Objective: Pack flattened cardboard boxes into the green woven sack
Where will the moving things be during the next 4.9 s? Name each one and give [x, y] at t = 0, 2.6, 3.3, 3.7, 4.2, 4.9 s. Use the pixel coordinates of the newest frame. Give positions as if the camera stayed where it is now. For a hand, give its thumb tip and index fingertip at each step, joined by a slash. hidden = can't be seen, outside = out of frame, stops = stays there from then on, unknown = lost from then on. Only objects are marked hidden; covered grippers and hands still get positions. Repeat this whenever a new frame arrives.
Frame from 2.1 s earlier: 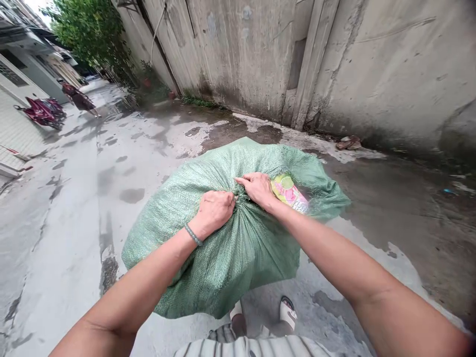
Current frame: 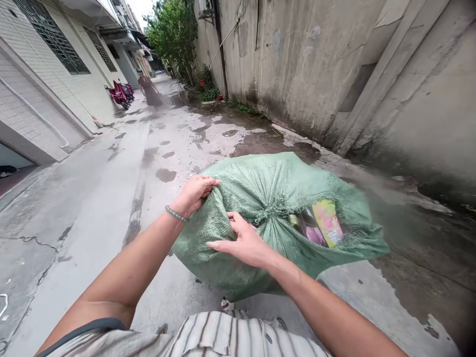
green woven sack: [268, 218] [235, 196] [245, 180] [244, 185] [249, 191] [241, 191]
left hand: [224, 180]/[207, 185] [227, 138]/[226, 126] unknown
right hand: [212, 235]/[222, 238] [310, 166]/[306, 174] [266, 180]/[274, 185] [291, 182]/[293, 176] [298, 158]/[304, 158] [311, 148]/[317, 146]

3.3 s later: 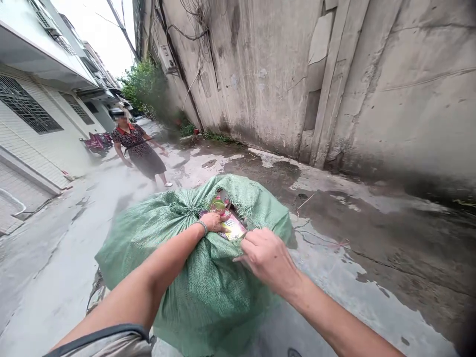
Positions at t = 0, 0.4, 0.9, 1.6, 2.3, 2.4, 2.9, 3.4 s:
green woven sack: [205, 260] [215, 250] [224, 254] [214, 257] [212, 260] [212, 261] [200, 264] [195, 268]
right hand: [235, 251]/[248, 254] [273, 231]/[273, 220] [273, 195]/[280, 192] [283, 181]/[290, 176] [296, 189]/[286, 182] [295, 190]/[286, 185] [289, 202]/[287, 197] [283, 251]/[288, 240]

